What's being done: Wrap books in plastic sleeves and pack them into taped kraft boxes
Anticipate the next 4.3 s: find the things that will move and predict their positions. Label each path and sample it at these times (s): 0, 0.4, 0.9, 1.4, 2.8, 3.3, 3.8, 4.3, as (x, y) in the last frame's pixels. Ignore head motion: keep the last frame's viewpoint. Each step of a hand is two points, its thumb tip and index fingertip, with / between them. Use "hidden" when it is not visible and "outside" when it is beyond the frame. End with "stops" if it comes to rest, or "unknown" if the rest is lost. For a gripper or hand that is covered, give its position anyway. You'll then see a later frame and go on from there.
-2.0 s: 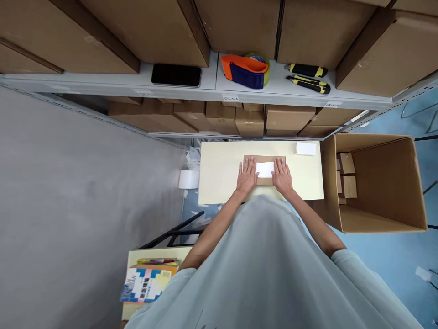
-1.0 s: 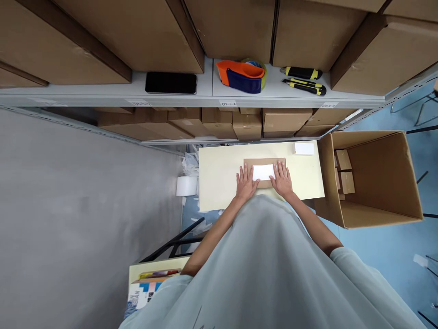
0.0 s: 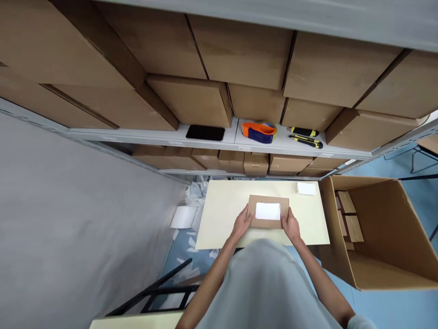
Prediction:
small kraft box with white label: (268, 212) (259, 199) stops
orange and blue tape dispenser: (259, 133) (259, 133) (259, 133) (258, 130) (286, 216) (294, 219) (295, 225) (294, 231)
left hand: (251, 212)/(248, 203) (243, 203)/(238, 193) (251, 183)/(248, 168) (254, 153)/(260, 133) (280, 222)/(278, 215) (288, 222)/(292, 212) (290, 222)/(292, 223) (285, 229)/(286, 230)
right hand: (284, 213)/(289, 205) (276, 201)/(279, 193) (269, 178)/(272, 166) (262, 136)/(261, 133) (281, 221)/(278, 217) (285, 230)/(288, 224) (287, 235)/(290, 231) (287, 244)/(293, 238)

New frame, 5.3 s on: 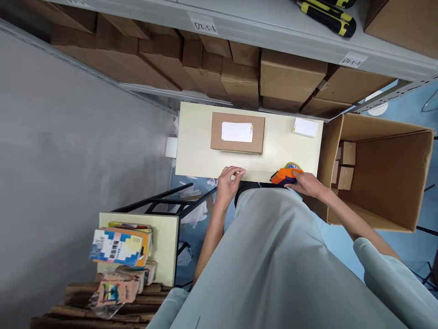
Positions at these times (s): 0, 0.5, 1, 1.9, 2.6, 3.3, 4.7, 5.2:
small kraft box with white label: (237, 133) (237, 133) (237, 133) (233, 126) (247, 123) (261, 132) (265, 133) (266, 132)
orange and blue tape dispenser: (287, 175) (281, 158) (278, 152) (274, 152) (284, 165) (288, 159) (298, 167) (297, 175)
left hand: (246, 171)/(246, 174) (245, 158)/(246, 159) (242, 151)/(242, 151) (244, 131)/(242, 136) (251, 138)/(246, 135) (256, 142)/(251, 139) (260, 139)/(247, 132) (260, 138)/(248, 130)
right hand: (284, 186)/(289, 182) (278, 167)/(283, 157) (273, 160)/(281, 151) (269, 160)/(277, 153) (278, 174)/(285, 169) (283, 167)/(289, 162) (293, 175)/(300, 170) (294, 183)/(300, 178)

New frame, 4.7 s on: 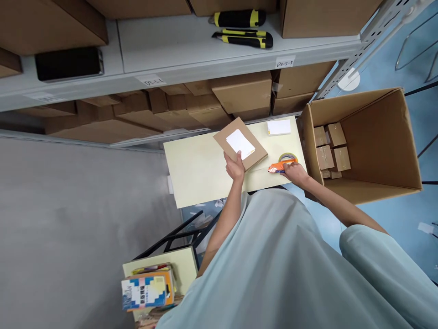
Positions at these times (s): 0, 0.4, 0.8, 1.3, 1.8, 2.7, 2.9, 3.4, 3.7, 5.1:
small kraft box with white label: (241, 144) (241, 143) (248, 145) (235, 156) (230, 159) (230, 159) (232, 162) (229, 170) (231, 171) (235, 169)
orange and blue tape dispenser: (283, 164) (285, 172) (293, 153) (256, 167) (259, 172) (269, 141) (274, 150) (264, 179) (280, 179) (256, 134)
left hand: (239, 152)/(226, 149) (239, 151)/(226, 147) (244, 152)/(233, 144) (223, 154)/(219, 150) (222, 155)/(210, 150) (224, 156)/(213, 149) (224, 157)/(217, 149) (240, 160)/(245, 155) (240, 160)/(245, 156) (243, 155)/(245, 143)
right hand: (281, 174)/(287, 166) (285, 180)/(290, 174) (290, 162)/(296, 154) (259, 174)/(257, 164) (260, 178)/(260, 172) (268, 148)/(271, 141) (270, 157)/(273, 151) (270, 184)/(267, 181) (281, 187)/(281, 179) (253, 143)/(256, 131)

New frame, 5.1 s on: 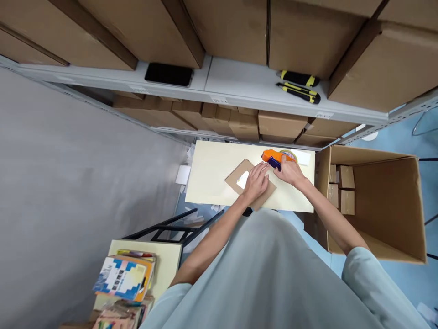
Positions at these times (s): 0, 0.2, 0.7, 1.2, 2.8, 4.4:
orange and blue tape dispenser: (279, 160) (270, 140) (240, 78) stops
left hand: (266, 176)/(271, 166) (258, 161)/(263, 148) (239, 111)/(242, 90) (236, 141)/(239, 126) (233, 173)/(235, 172) (240, 173)/(240, 176)
right hand: (277, 169)/(282, 159) (270, 152)/(272, 139) (245, 88)/(247, 80) (246, 91)/(251, 75) (282, 178)/(276, 178) (272, 175)/(272, 178)

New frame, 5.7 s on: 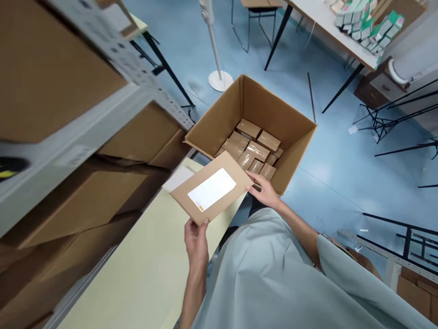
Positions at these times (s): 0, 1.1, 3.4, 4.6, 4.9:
small kraft box with white label: (211, 189) (275, 150) (273, 148) hidden hidden
left hand: (205, 218)/(198, 213) (266, 154)/(267, 156) (275, 158)/(271, 158) outside/(200, 312) outside
right hand: (247, 187)/(245, 172) (279, 139)/(280, 139) unknown

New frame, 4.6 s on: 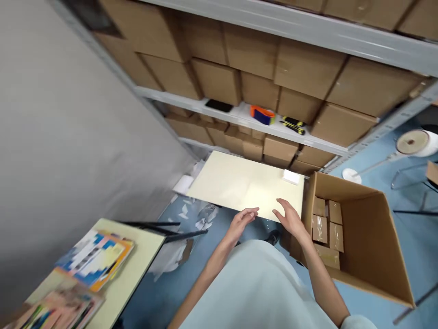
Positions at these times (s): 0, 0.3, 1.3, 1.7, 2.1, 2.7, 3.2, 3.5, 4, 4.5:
blue and white book: (89, 258) (89, 258) (89, 258) (89, 258) (87, 267) (103, 260) (150, 226) (186, 202) (226, 177) (233, 171)
left hand: (256, 213)/(259, 212) (175, 240)/(178, 242) outside outside/(15, 326) (52, 297)/(52, 299) (76, 285)/(77, 289) (129, 237)/(139, 239) (153, 204)/(165, 204) (209, 173)/(211, 175) (217, 163)/(219, 167)
right hand: (274, 210)/(274, 200) (207, 229)/(209, 216) (31, 291)/(49, 284) (44, 289)/(70, 280) (80, 273)/(85, 267) (103, 260)/(106, 256) (122, 243)/(140, 238) (178, 215)/(189, 212) (226, 175)/(229, 177) (233, 169)/(235, 171)

